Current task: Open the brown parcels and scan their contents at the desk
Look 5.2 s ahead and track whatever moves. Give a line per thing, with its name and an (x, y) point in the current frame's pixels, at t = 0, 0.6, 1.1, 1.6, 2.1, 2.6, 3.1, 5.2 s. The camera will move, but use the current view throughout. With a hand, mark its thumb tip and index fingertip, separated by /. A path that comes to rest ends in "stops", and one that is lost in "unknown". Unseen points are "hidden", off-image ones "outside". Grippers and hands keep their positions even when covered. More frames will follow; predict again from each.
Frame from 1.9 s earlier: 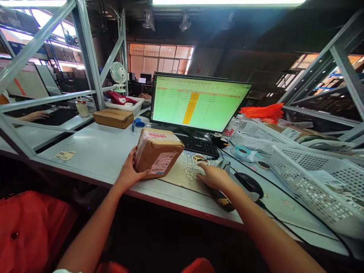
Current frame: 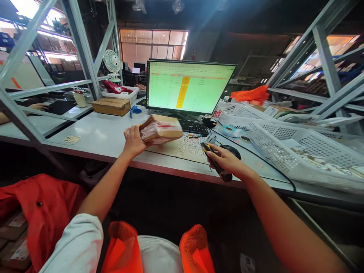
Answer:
brown parcel with red-printed white tape: (160, 130) (150, 142) (151, 132) (156, 146) (156, 141) (156, 143) (154, 141) hidden
yellow and black utility knife: (216, 162) (177, 147) (190, 147) (171, 138) (188, 152) (202, 156) stops
left hand: (150, 142)/(144, 126) (151, 148)/(156, 136) (145, 144)/(135, 126) (149, 155)/(139, 137) (146, 155)/(136, 139) (153, 129)/(150, 120) (149, 114)/(145, 117) unknown
right hand: (205, 152)/(202, 144) (174, 145)/(171, 131) (186, 150)/(180, 138) (174, 138)/(163, 128) (191, 149)/(187, 144) (167, 136)/(165, 131) (157, 140)/(158, 137) unknown

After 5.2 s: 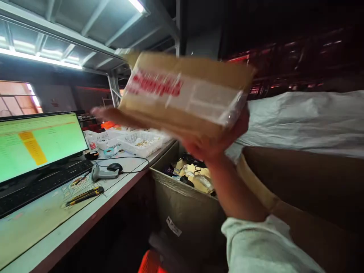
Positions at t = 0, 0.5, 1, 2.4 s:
grey handheld barcode scanner: (104, 174) (104, 174) (102, 173) (85, 168)
light blue product box: hidden hidden (3, 220) (28, 234)

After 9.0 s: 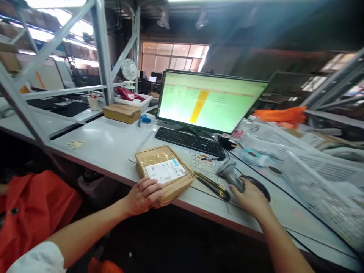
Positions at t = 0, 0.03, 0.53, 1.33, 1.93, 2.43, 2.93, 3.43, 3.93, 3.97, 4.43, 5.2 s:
yellow and black utility knife: (212, 186) (212, 186) (212, 186) (212, 186) (212, 186) (212, 186) (207, 177) (195, 152) (189, 155) (189, 156) (206, 163) (181, 172)
grey handheld barcode scanner: (231, 176) (232, 176) (234, 154) (231, 173) (236, 183) stops
brown parcel with glossy clear tape: (164, 173) (165, 173) (166, 173) (150, 154) (141, 156) (143, 153) (151, 156) (152, 156) (152, 157) (152, 157) (152, 146) (149, 155)
left hand: (155, 195)/(163, 192) (156, 196)/(164, 193) (158, 196)/(168, 194) (139, 166)/(123, 151) (135, 163)/(128, 154) (136, 159)/(131, 151) (138, 164)/(136, 151) (139, 164)/(138, 157) (140, 163)/(137, 156) (140, 163)/(137, 156) (142, 157)/(131, 139) (143, 162)/(149, 143)
right hand: (231, 182)/(239, 178) (230, 183)/(239, 177) (228, 165)/(231, 166) (230, 179)/(232, 178) (215, 152)/(213, 146) (204, 149)/(205, 146) (202, 170)/(196, 168) (188, 152)/(183, 143) (186, 156)/(182, 143) (187, 157)/(182, 143) (203, 166)/(200, 149) (172, 161)/(167, 143)

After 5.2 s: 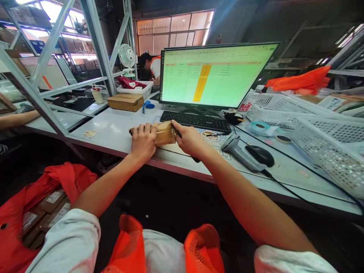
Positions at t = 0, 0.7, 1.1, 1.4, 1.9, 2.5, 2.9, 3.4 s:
yellow and black utility knife: (185, 145) (221, 224) (207, 206) (190, 138) (212, 134) (203, 151) stops
brown parcel with glossy clear tape: (156, 134) (165, 136) (169, 138) (172, 139) (173, 138) (164, 137) (164, 137) (165, 140)
left hand: (151, 141)/(155, 124) (156, 150)/(141, 128) unknown
right hand: (177, 136)/(171, 122) (251, 255)/(185, 150) (211, 204)/(180, 152) (189, 140)/(186, 137) (213, 137)/(212, 139) (192, 129)/(190, 125) (164, 122)/(166, 120) (162, 121)/(173, 125)

